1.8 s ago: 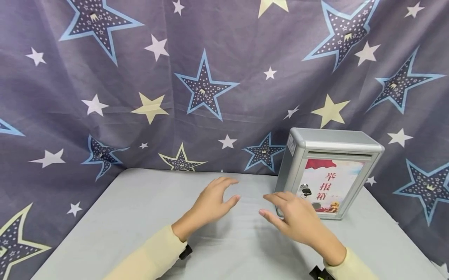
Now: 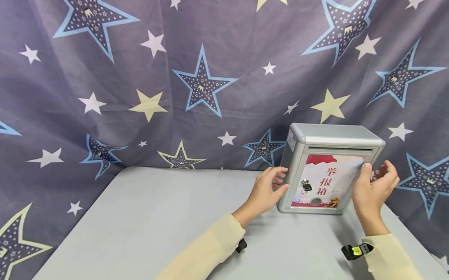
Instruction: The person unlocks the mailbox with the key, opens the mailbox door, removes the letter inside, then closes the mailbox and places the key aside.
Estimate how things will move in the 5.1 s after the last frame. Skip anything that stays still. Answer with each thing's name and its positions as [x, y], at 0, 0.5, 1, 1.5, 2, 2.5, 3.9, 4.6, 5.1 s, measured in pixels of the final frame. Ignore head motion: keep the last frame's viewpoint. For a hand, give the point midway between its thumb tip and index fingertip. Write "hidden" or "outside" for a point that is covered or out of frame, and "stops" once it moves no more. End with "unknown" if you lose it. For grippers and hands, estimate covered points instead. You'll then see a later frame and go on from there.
silver metal mailbox: [328, 170] [328, 170] [327, 170] [328, 171] [328, 172] [323, 166] [268, 160] [253, 165] [249, 165]
left hand: [282, 177] [284, 175] [285, 175] [285, 174] [284, 174] [277, 168] [224, 163] [211, 167] [209, 167]
right hand: [370, 162] [357, 169] [356, 170] [356, 170] [357, 171] [351, 166] [295, 157] [278, 160] [275, 161]

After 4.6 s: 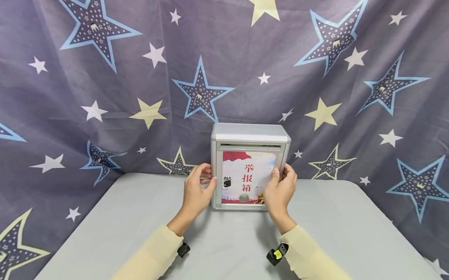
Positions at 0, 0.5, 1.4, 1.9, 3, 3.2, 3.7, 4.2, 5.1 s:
right hand: [274, 165] [271, 166] [273, 164] [275, 161] [230, 180] [222, 183] [216, 185] stops

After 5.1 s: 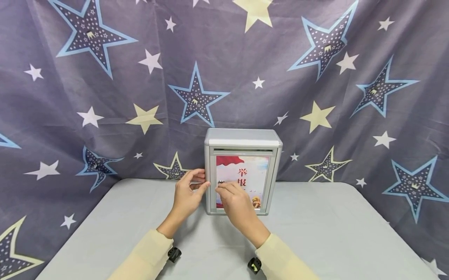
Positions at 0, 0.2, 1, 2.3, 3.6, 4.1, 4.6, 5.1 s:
black-headed keys on a ring: [220, 186] [220, 186] [221, 186] [220, 187] [223, 194] [226, 200] [233, 207] [244, 213]
right hand: [213, 190] [213, 190] [213, 188] [213, 188] [217, 197] [222, 204] [230, 210] [243, 216]

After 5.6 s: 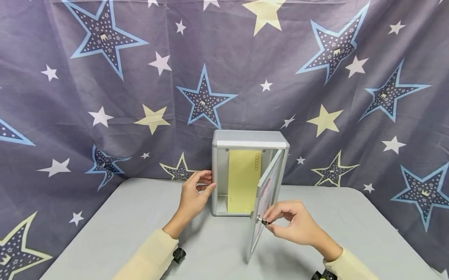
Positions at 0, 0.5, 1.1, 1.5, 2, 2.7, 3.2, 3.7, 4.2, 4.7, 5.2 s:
black-headed keys on a ring: [263, 222] [280, 226] [301, 228] hidden hidden hidden hidden hidden hidden hidden hidden
left hand: [209, 178] [209, 178] [209, 178] [209, 178] [223, 185] [236, 177] [233, 168] [230, 167] [234, 172] [235, 172] [217, 171]
right hand: [263, 224] [279, 226] [296, 226] [303, 224] stops

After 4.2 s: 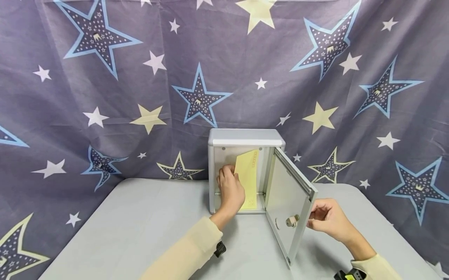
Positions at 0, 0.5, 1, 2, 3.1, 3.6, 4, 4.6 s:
yellow envelope: [246, 179] [247, 179] [231, 181] [185, 197] [181, 213] [184, 215] [186, 219] [186, 219]
left hand: [231, 170] [231, 171] [213, 169] [171, 177] [169, 196] [172, 192] [179, 178] [191, 164]

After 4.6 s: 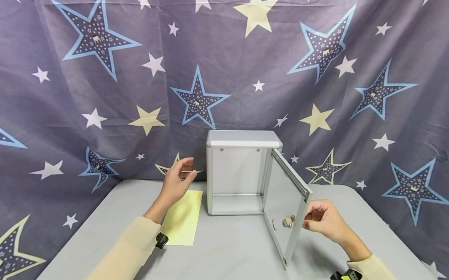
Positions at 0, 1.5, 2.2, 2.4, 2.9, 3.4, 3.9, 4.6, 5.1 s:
black-headed keys on a ring: hidden [279, 225] [249, 217] [241, 211] [228, 200] [222, 190] [221, 187] stops
left hand: [190, 165] [203, 163] stops
right hand: [297, 222] [277, 224] [246, 218] [238, 213] [224, 203] [218, 193] stops

